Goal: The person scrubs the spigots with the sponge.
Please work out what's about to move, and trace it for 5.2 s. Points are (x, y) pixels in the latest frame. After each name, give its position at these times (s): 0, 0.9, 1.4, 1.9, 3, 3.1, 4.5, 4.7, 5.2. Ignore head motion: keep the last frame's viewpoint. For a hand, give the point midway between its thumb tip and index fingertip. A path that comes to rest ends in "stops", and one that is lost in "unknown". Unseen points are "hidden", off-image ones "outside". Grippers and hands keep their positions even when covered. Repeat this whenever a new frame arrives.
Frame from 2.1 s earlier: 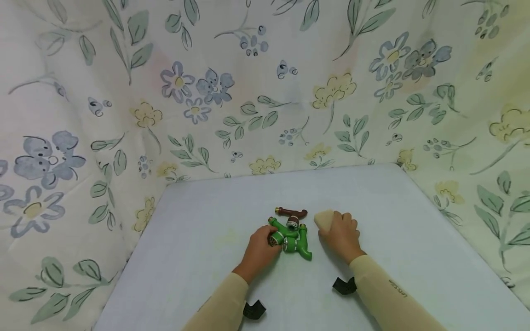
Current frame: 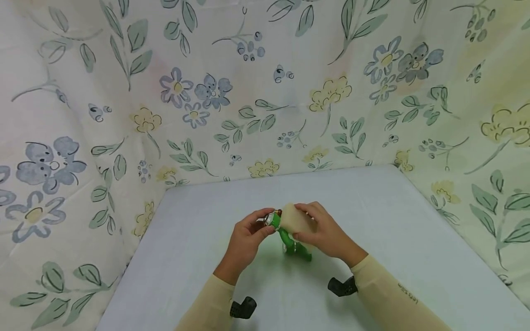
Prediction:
beige sponge: (294, 221) (294, 224) (290, 231) (292, 230) (301, 220) (301, 220) (291, 236) (291, 235) (295, 227)
right hand: (293, 220) (292, 221) (287, 229) (289, 228) (298, 217) (298, 218) (286, 233) (287, 232) (291, 224)

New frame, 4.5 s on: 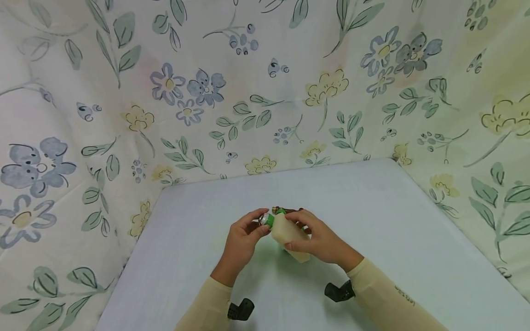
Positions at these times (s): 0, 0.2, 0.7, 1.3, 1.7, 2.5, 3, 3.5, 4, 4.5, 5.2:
green plastic spigot: (271, 219) (271, 220) (277, 229) (281, 229) (275, 226) (275, 221) (277, 219) (278, 222) (279, 220) (278, 219) (274, 216)
beige sponge: (288, 234) (288, 234) (292, 226) (296, 219) (291, 228) (294, 230) (296, 227) (298, 219) (298, 222) (297, 226) (296, 227)
right hand: (283, 232) (284, 230) (288, 223) (294, 217) (287, 225) (291, 224) (293, 219) (296, 214) (295, 216) stops

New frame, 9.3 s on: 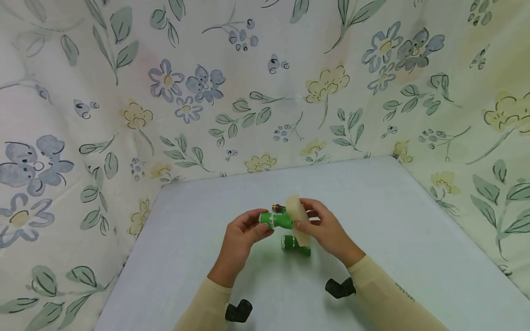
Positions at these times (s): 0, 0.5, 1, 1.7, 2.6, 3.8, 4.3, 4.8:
beige sponge: (298, 218) (296, 223) (296, 224) (286, 221) (296, 214) (284, 226) (287, 223) (296, 215)
left hand: (268, 220) (268, 219) (267, 217) (282, 229) (283, 235) (279, 230) (280, 232) (284, 236)
right hand: (295, 212) (292, 215) (293, 217) (284, 214) (294, 207) (281, 221) (283, 216) (294, 208)

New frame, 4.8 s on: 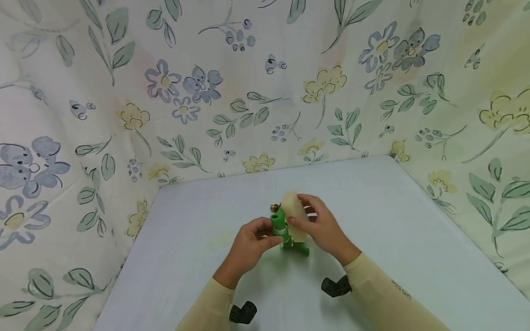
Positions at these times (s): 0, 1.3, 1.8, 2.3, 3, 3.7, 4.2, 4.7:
green plastic spigot: (279, 224) (268, 218) (270, 207) (278, 214) (274, 210) stops
beige sponge: (294, 215) (283, 226) (288, 232) (295, 232) (293, 231) (287, 234) (290, 235) (286, 236)
left hand: (282, 236) (276, 230) (273, 223) (279, 229) (273, 222) (275, 225) (274, 226) (271, 220)
right hand: (292, 208) (280, 219) (284, 225) (288, 224) (287, 223) (282, 226) (284, 224) (282, 228)

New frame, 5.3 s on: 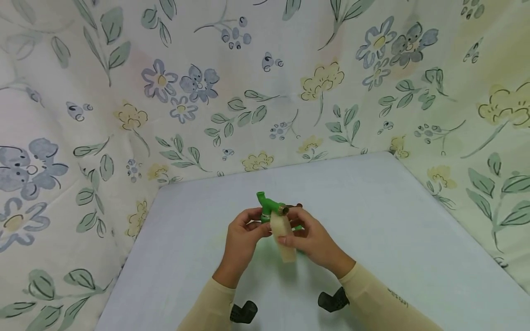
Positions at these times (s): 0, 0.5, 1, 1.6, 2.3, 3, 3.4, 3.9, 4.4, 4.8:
green plastic spigot: (269, 207) (276, 216) (266, 212) (260, 205) (258, 211) stops
beige sponge: (283, 235) (290, 226) (286, 231) (279, 236) (278, 223) (286, 219) (284, 221) (283, 221) (287, 217) (284, 220)
left hand: (269, 219) (276, 224) (272, 221) (266, 216) (262, 210) stops
right hand: (278, 227) (284, 218) (280, 223) (274, 228) (277, 219) (282, 211) (281, 215) (280, 214) (284, 210) (281, 214)

